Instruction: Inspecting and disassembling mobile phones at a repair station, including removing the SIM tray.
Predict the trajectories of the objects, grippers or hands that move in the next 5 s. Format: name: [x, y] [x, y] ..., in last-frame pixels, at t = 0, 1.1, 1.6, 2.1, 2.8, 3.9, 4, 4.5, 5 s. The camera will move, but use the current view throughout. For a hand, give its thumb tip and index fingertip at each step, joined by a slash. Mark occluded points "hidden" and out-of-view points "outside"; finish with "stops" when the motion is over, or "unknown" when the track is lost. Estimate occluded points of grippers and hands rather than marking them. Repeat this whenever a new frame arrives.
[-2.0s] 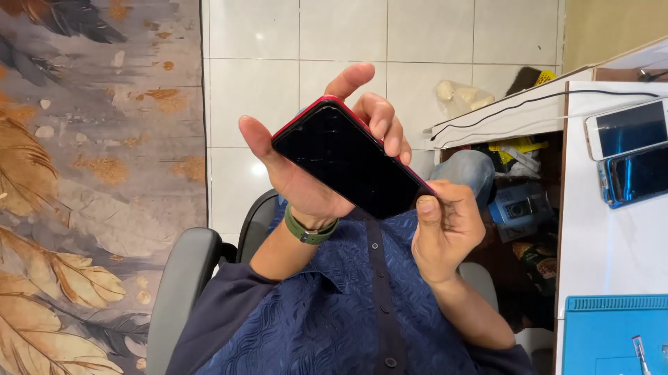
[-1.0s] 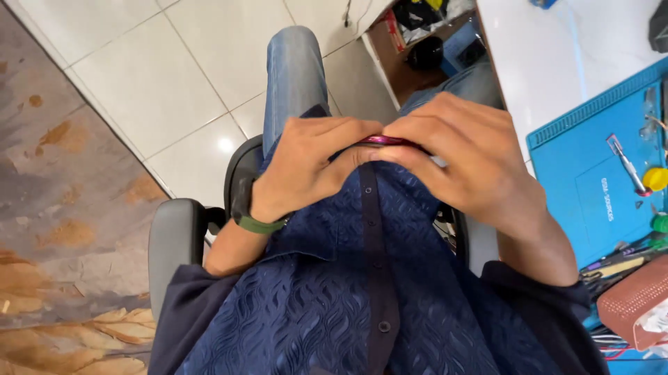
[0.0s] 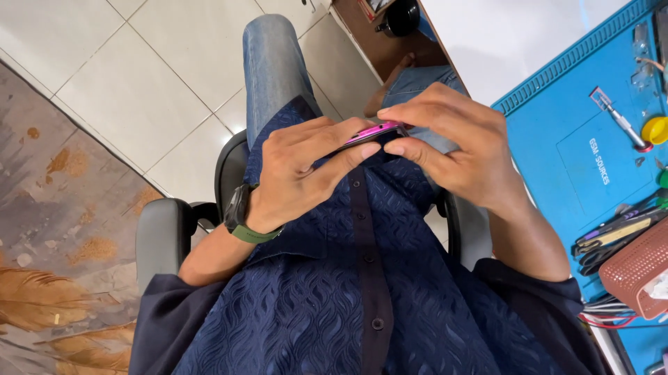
red Vivo smartphone: [373, 135] [368, 192] [362, 182] [388, 165] [374, 129] [325, 97] [325, 96] [375, 98] [421, 122]
left hand: [372, 150]/[372, 128] [362, 189]/[370, 168] [359, 181]/[369, 173] [363, 184]/[369, 164] [414, 162]/[408, 152] [221, 63]/[365, 5] [212, 58]/outside [309, 49]/[386, 40] [409, 85]/[447, 41]
right hand: [388, 147]/[384, 114] [376, 188]/[374, 184] [376, 175]/[374, 181] [412, 169]/[407, 155] [427, 96]/[407, 84] [381, 159]/[388, 145] [379, 161]/[381, 149] [395, 166]/[402, 151] [413, 143]/[490, 109]

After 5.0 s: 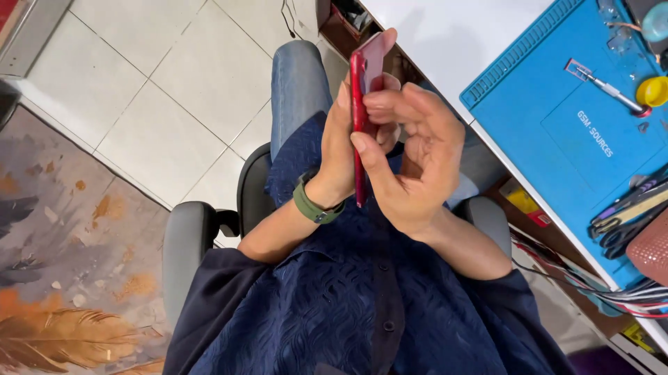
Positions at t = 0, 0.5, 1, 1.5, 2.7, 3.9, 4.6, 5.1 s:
red Vivo smartphone: [361, 115] [363, 101] [356, 91] [377, 101] [345, 64] [480, 47] stops
left hand: [349, 83]/[387, 39] [368, 100]/[338, 40] [359, 116]/[320, 46] [391, 117]/[344, 42] [356, 39]/[321, 3] [501, 93]/[500, 86] [496, 108]/[476, 110] [483, 112]/[459, 99]
right hand: [360, 136]/[413, 90] [381, 125]/[380, 117] [401, 131]/[446, 84] [414, 121]/[463, 81] [410, 70]/[439, 32] [496, 99]/[525, 91] [506, 108]/[546, 99] [513, 114]/[510, 109]

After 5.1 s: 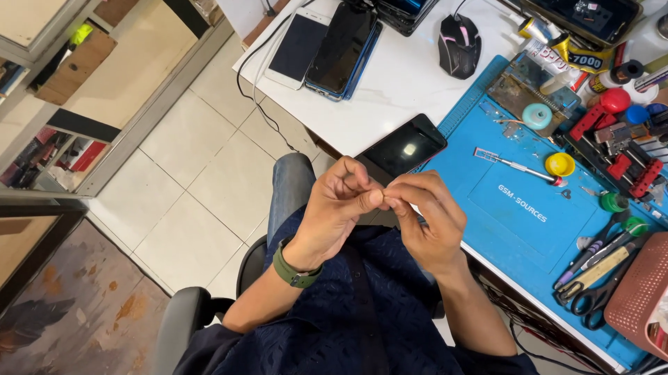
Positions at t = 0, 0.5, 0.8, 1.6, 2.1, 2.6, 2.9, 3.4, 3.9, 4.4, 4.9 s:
silver precision screwdriver with red cap: [526, 170] [526, 170] [526, 170] [532, 147] [288, 166] [258, 125] [265, 128] [265, 121] [252, 114] [277, 100] [271, 108]
left hand: [381, 193]/[364, 185] [357, 184]/[365, 196] [330, 180]/[340, 188] [287, 201]/[293, 199] [263, 207]/[272, 203] [233, 235]/[231, 233] [211, 247]/[209, 245] [184, 271]/[179, 273] [192, 275]/[183, 278] [209, 265]/[199, 268] [215, 259]/[208, 262]
right hand: [389, 192]/[384, 188] [365, 196]/[360, 189] [401, 179]/[397, 171] [542, 167]/[545, 149] [290, 167]/[283, 143] [257, 128]/[262, 122] [262, 132]/[271, 128] [265, 124]/[274, 120] [252, 118]/[267, 122] [277, 106]/[295, 103] [269, 113]/[284, 112]

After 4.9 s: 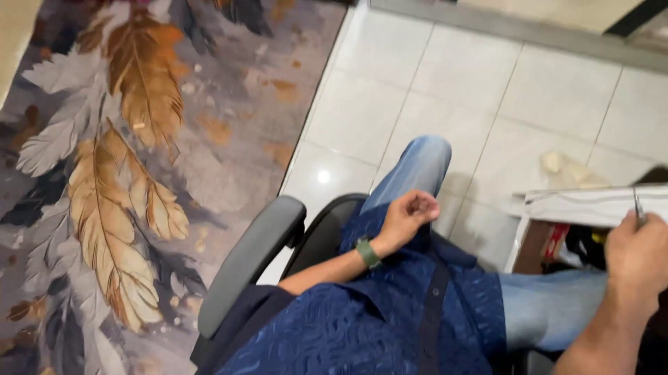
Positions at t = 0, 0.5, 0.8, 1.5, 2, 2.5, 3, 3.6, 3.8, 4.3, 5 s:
silver precision screwdriver with red cap: [640, 211] [521, 313] [525, 357] [489, 340] [486, 352] [496, 367] [503, 374] outside outside outside outside
left hand: [440, 213]/[434, 206] [531, 246]/[538, 244] [607, 272]/[616, 268] [532, 225]/[550, 212] [477, 228]/[459, 220] [663, 365]/[667, 337] outside outside outside outside outside
right hand: [632, 212]/[634, 225] [517, 301]/[519, 290] [526, 339]/[521, 326] [492, 335]/[485, 320] [487, 351]/[484, 335] [494, 366]/[494, 348] [502, 373]/[498, 353] outside outside outside outside

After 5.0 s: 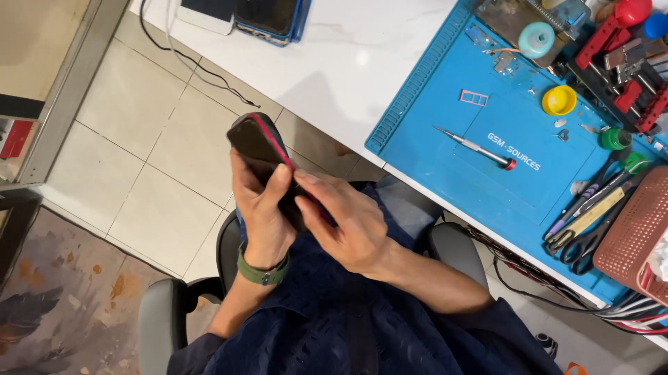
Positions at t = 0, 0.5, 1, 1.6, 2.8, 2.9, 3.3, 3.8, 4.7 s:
red Vivo smartphone: [277, 172] [276, 161] [242, 188] [228, 209] [248, 197] [251, 197] [237, 192] [275, 196] [241, 198]
small SIM card tray: [474, 98] [474, 98] [474, 98] [474, 98] [474, 98] [474, 98] [474, 98] [406, 124] [237, 188]
left hand: [286, 166]/[262, 144] [281, 151]/[260, 141] [218, 184]/[195, 152] [185, 222]/[178, 183] [215, 210]/[240, 190] [217, 210]/[241, 190] [211, 195]/[229, 152] [265, 203]/[278, 152] [249, 217]/[152, 175]
right hand: [296, 195]/[303, 173] [302, 177]/[302, 148] [270, 172]/[283, 100] [220, 230]/[214, 181] [269, 211]/[276, 170] [268, 214]/[275, 172] [325, 205]/[331, 198] unknown

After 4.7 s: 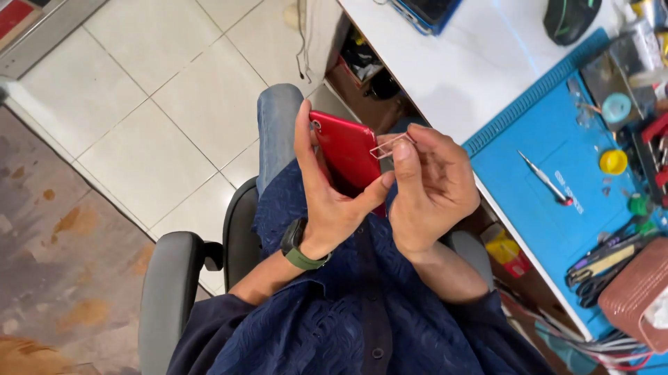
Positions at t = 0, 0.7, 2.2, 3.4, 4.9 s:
red Vivo smartphone: [350, 158] [164, 244] [1, 247] outside outside
small SIM card tray: [390, 146] [169, 219] hidden [13, 195] outside
left hand: [392, 175]/[307, 108] [206, 231]/[77, 232] outside [17, 227]/outside outside
right hand: [404, 142]/[414, 131] [166, 217]/[159, 205] outside outside outside

